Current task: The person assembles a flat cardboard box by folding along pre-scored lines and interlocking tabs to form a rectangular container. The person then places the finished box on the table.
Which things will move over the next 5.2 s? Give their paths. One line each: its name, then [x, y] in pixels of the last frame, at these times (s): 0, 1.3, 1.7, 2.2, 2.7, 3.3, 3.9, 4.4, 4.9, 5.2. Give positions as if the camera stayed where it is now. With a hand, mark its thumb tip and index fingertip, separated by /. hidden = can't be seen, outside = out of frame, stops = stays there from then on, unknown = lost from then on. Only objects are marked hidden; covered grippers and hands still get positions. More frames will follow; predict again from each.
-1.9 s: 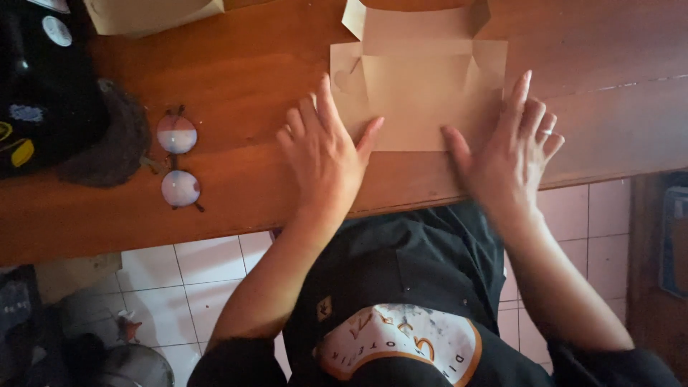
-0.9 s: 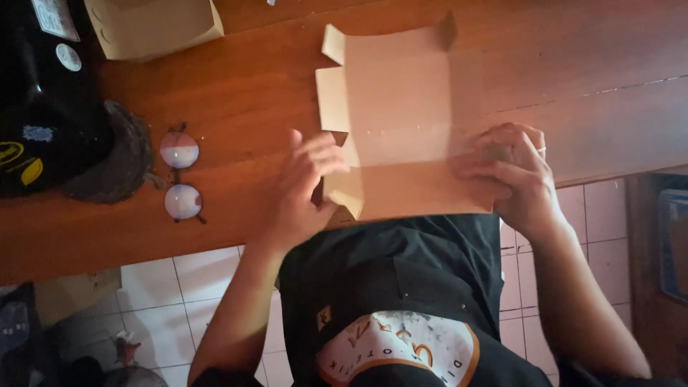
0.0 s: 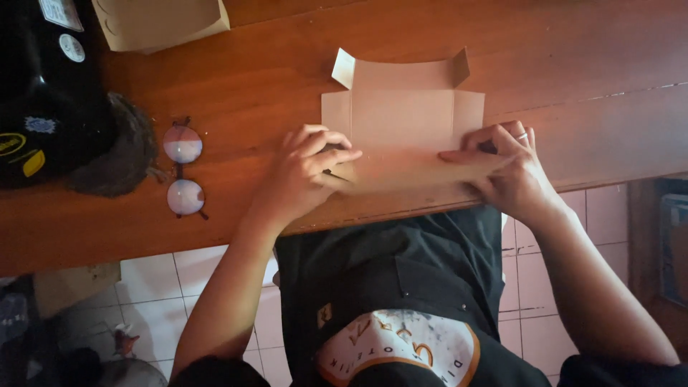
brown cardboard takeout box: [403, 131] [400, 94] [396, 98] [388, 147] [405, 168] [402, 194] [408, 173] [406, 102] [403, 99] [399, 113]
left hand: [342, 176]/[354, 161] [350, 138]/[319, 96] [308, 151]/[323, 164] [323, 69]/[292, 33] [339, 106]/[345, 81] [390, 160]/[386, 112] [323, 132]/[310, 103] [426, 178]/[394, 135] [381, 177]/[375, 160] [367, 167]/[361, 155]
right hand: [459, 175]/[451, 157] [455, 124]/[487, 80] [509, 136]/[493, 138] [450, 55]/outside [429, 78]/[426, 58] [401, 139]/[387, 104] [458, 111]/[476, 71] [497, 82]/[514, 28] [416, 150]/[416, 117] [392, 144]/[432, 111]

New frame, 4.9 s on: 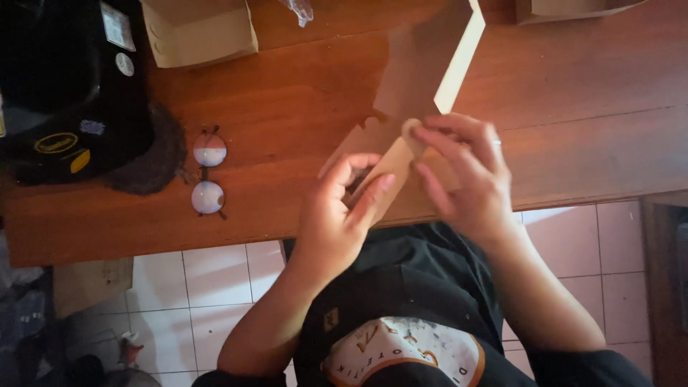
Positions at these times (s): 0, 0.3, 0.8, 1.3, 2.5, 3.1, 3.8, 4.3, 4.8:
brown cardboard takeout box: [409, 113] [405, 125] [352, 132] [351, 137] [334, 114] [367, 129] [360, 141] [443, 195] [411, 191]
left hand: [387, 180]/[383, 166] [375, 173]/[370, 163] [357, 161]/[359, 152] [361, 159]/[368, 154] [369, 150]/[360, 125] [410, 166]/[419, 154] [405, 168]/[415, 145] [391, 163]/[407, 155] [398, 184]/[403, 193]
right hand: [420, 158]/[420, 129] [398, 153]/[434, 124] [404, 186]/[374, 166] [390, 174]/[383, 159] [430, 231]/[403, 176] [429, 159]/[451, 152] [434, 150]/[440, 143] [508, 149]/[473, 112] [427, 178]/[413, 136]

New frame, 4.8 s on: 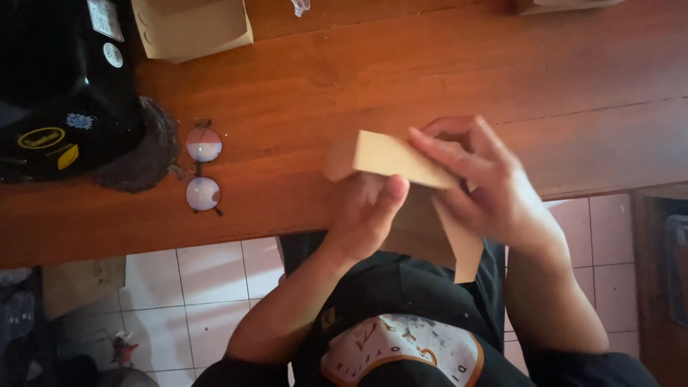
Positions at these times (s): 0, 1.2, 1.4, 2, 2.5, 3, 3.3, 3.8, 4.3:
brown cardboard takeout box: [414, 188] [394, 146] [387, 148] [338, 110] [366, 107] [364, 109] [370, 112] [348, 106] [356, 107]
left hand: [401, 181]/[406, 189] [425, 173]/[427, 150] [429, 177]/[425, 156] [384, 163]/[388, 153] [405, 157]/[405, 145] [397, 157]/[398, 148] [398, 159]/[410, 144] [374, 147]/[397, 126] [381, 137]/[407, 106]
right hand: [431, 174]/[416, 132] [440, 153]/[455, 144] [439, 155]/[440, 151] [462, 105]/[461, 111] [421, 137]/[441, 101] [421, 141]/[430, 119] [433, 151]/[438, 133] [419, 155]/[422, 156] [430, 140]/[426, 142]

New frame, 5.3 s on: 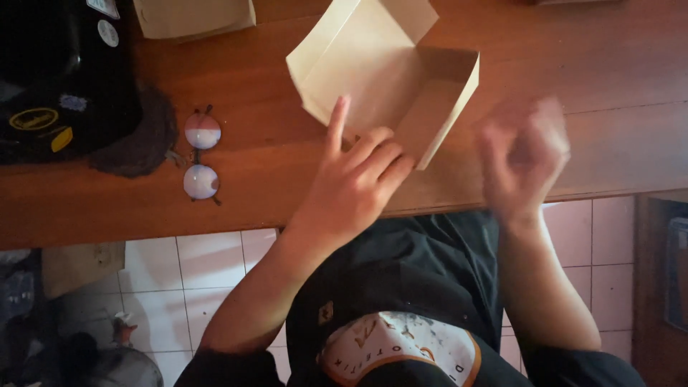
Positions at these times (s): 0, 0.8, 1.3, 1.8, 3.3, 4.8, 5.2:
brown cardboard takeout box: [385, 81] [372, 121] [360, 134] [364, 142] [405, 143] [433, 149] [425, 150]
left hand: [393, 156]/[402, 164] [394, 182]/[385, 155] [407, 164]/[411, 163] [410, 176]/[405, 167] [440, 197]/[445, 164] [390, 175]/[394, 161] [394, 181]/[395, 167]
right hand: [484, 121]/[486, 133] [427, 110]/[418, 111] [430, 152]/[443, 144] [427, 165]/[432, 163] [491, 137]/[501, 146] [426, 175]/[432, 176] [428, 179]/[433, 171]

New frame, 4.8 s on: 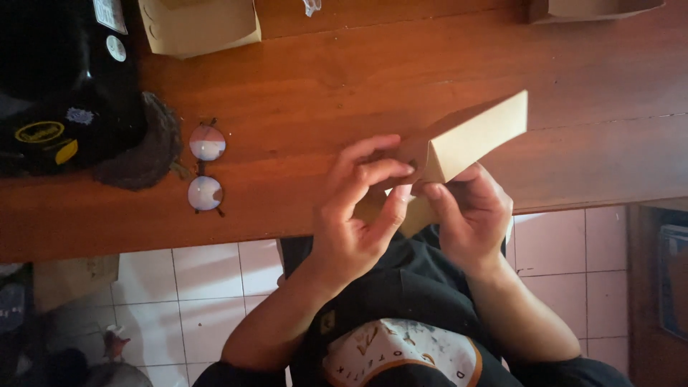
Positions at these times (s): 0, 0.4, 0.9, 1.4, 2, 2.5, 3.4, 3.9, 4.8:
brown cardboard takeout box: [441, 159] [433, 159] [425, 148] [419, 142] [406, 164] [412, 176] [404, 180] [402, 167] [400, 165]
left hand: [402, 184]/[406, 171] [405, 190]/[406, 176] [409, 179]/[406, 171] [411, 186]/[403, 175] [411, 195]/[363, 130] [389, 165]/[367, 122] [347, 138]/[338, 134] [322, 121]/[325, 106] [364, 142]/[365, 109]
right hand: [433, 184]/[439, 185] [435, 188]/[439, 180] [433, 175]/[435, 165] [423, 171]/[424, 160] [406, 181]/[414, 176] [398, 155]/[405, 167] [458, 126]/[479, 114] [469, 100]/[463, 87] [424, 143]/[427, 109]

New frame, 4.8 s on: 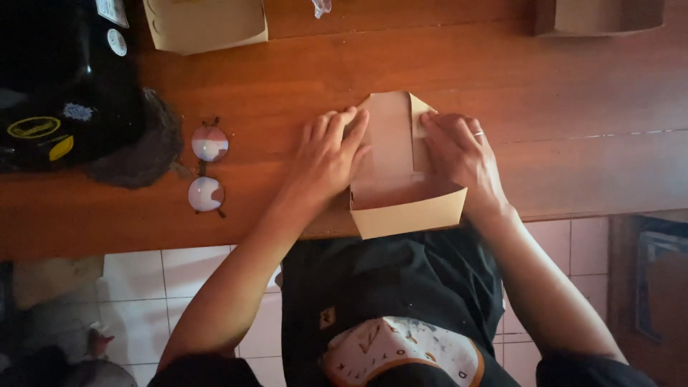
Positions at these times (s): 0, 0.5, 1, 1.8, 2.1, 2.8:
brown cardboard takeout box: [402, 172] [398, 173] [398, 172] [402, 174] [431, 134] [434, 103]
left hand: [367, 148]/[369, 115] [359, 141]/[366, 107] [355, 142]/[364, 102] [380, 134]/[370, 110] [359, 133]/[376, 105] [385, 110]/[374, 102]
right hand: [426, 151]/[430, 117] [436, 148]/[421, 104] [440, 142]/[414, 103] [439, 147]/[440, 119] [485, 151]/[472, 134] [482, 107]/[483, 107]

